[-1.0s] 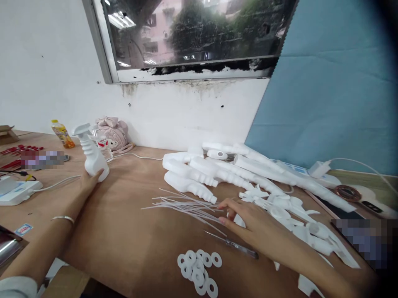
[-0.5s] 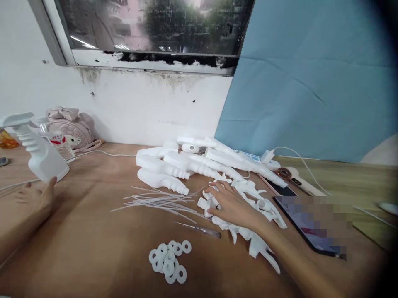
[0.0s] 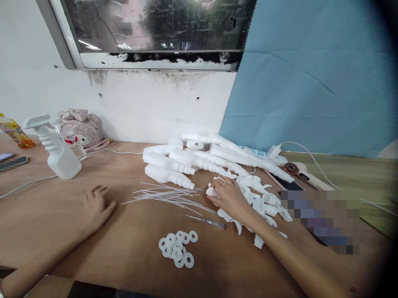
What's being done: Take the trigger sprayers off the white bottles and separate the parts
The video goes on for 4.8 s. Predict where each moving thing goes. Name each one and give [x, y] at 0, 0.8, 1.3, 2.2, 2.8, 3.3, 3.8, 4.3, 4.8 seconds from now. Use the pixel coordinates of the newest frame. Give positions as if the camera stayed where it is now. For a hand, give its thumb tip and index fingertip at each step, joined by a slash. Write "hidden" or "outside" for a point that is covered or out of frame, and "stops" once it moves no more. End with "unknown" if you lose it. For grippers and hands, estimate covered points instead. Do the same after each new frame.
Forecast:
white trigger sprayer head: [213, 191] [179, 202] [173, 217] stops
white ring washer: hidden hidden [172, 204] [175, 215] [176, 213] [172, 211] stops
thin plastic dip tube: hidden hidden hidden hidden hidden hidden hidden [189, 172] [182, 168]
left hand: [113, 199]/[106, 189] [165, 224]/[164, 229] [180, 218]/[174, 209] [175, 222]/[173, 221] [173, 223]/[175, 214] [171, 220]/[173, 214] [173, 221]/[175, 214] [173, 220]/[175, 212] [172, 220]/[175, 207]
right hand: [210, 194]/[211, 190] [178, 200]/[188, 197] [166, 227]/[175, 209] [177, 223]/[175, 223] [175, 225]/[177, 208] [186, 195]/[184, 194] [192, 197]/[189, 198] [180, 192]/[182, 193] [175, 202]/[175, 203]

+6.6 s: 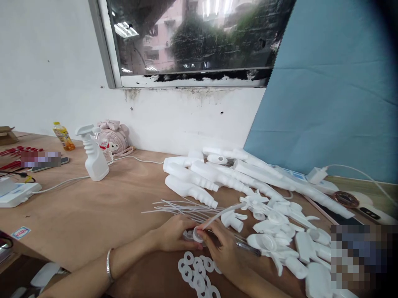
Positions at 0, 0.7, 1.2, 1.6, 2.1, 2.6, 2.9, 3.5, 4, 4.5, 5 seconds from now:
white trigger sprayer head: [195, 235] [194, 235] [193, 238] [193, 237] [193, 237] [193, 238] [192, 238] [193, 237] [199, 236] [194, 224] [188, 213]
white ring washer: [198, 234] [197, 234] hidden hidden hidden hidden hidden hidden [199, 233] [196, 220] [190, 211]
thin plastic dip tube: [220, 214] [207, 208] [184, 260] [187, 247] [189, 244] [189, 243] [189, 242] [190, 242] [192, 208] [202, 199] [202, 183]
white plastic bottle: [220, 152] [220, 152] [220, 152] [220, 152] [220, 152] [220, 152] [220, 152] [220, 152] [220, 152] [219, 153] [331, 85]
left hand: [204, 252]/[201, 238] [203, 253]/[200, 238] [201, 256]/[201, 239] [201, 256]/[200, 239] [201, 254]/[200, 241] [201, 254]/[200, 240] [200, 255]/[200, 240] [199, 255]/[199, 240] [201, 249]/[202, 237] [195, 229]/[196, 216] [192, 215]/[191, 210]
right hand: [202, 231]/[200, 234] [201, 233]/[199, 235] [201, 241]/[196, 241] [201, 240]/[196, 241] [201, 239]/[196, 240] [201, 239]/[196, 240] [201, 240]/[196, 241] [200, 241]/[196, 243] [226, 161]/[228, 147] [221, 157]/[223, 153] [296, 129]/[298, 129]

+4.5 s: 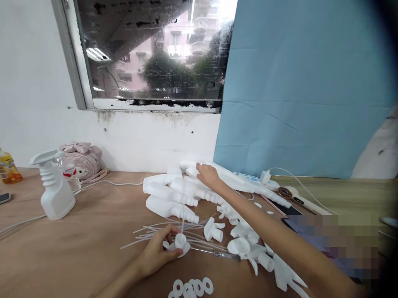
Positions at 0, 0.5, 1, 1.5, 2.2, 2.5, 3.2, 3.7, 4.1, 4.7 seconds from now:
white trigger sprayer head: [178, 245] [172, 234] [171, 234] [162, 218] [163, 243] [164, 234] [166, 235] [162, 232] [165, 236] [165, 233]
white ring washer: [180, 240] [174, 231] [174, 231] hidden hidden hidden hidden hidden hidden hidden
thin plastic dip tube: [183, 216] [182, 199] [187, 196] [171, 204] hidden hidden hidden hidden hidden hidden
white plastic bottle: [193, 168] [252, 124] [312, 148] [222, 156] [179, 183] [181, 181] [173, 176] [168, 178] [178, 182] [186, 181]
left hand: [180, 250]/[180, 236] [176, 236]/[174, 230] [175, 236]/[173, 230] [167, 221]/[159, 209] [167, 225]/[168, 214] [172, 226]/[163, 217] [169, 225]/[163, 215] [165, 217]/[160, 211] [167, 222]/[160, 215] [171, 225]/[159, 221]
right hand: [196, 172]/[197, 168] [240, 150]/[241, 150] [234, 158]/[241, 151] [187, 191]/[187, 185] [169, 207]/[170, 201] [166, 210]/[171, 201] [168, 210]/[166, 203] [174, 199]/[168, 195] [166, 213]/[173, 194] [170, 199]/[171, 197]

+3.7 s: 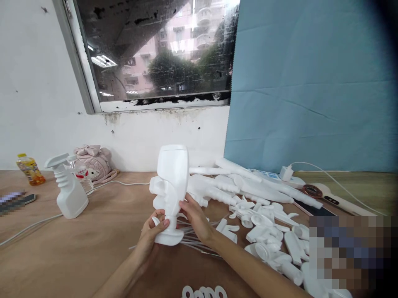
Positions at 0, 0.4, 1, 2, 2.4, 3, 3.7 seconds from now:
white trigger sprayer head: [169, 236] [172, 240] [173, 237] [176, 239] [170, 227] [217, 230] hidden
white plastic bottle: [173, 178] [183, 182] [193, 181] [197, 185] [211, 182] [214, 189] hidden
left hand: [171, 219]/[167, 213] [174, 225]/[167, 217] [178, 228]/[166, 223] [180, 231]/[163, 221] [172, 216]/[170, 215] [216, 220]/[192, 175] unknown
right hand: [180, 201]/[174, 196] [171, 216]/[179, 195] [175, 201]/[177, 199] [177, 202]/[180, 203] [191, 188]/[188, 188] [204, 178]/[184, 184] [182, 204]/[181, 214]

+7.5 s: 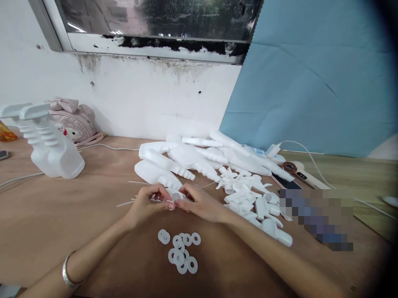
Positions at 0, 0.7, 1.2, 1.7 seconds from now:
white trigger sprayer head: [173, 197] [166, 204] [167, 207] [169, 210]
left hand: [176, 205]/[169, 202] [172, 200]/[165, 201] [170, 199]/[167, 202] [171, 214]/[171, 206]
right hand: [180, 198]/[183, 195] [170, 206]/[165, 203] [168, 204]/[165, 207] [169, 205]/[166, 213]

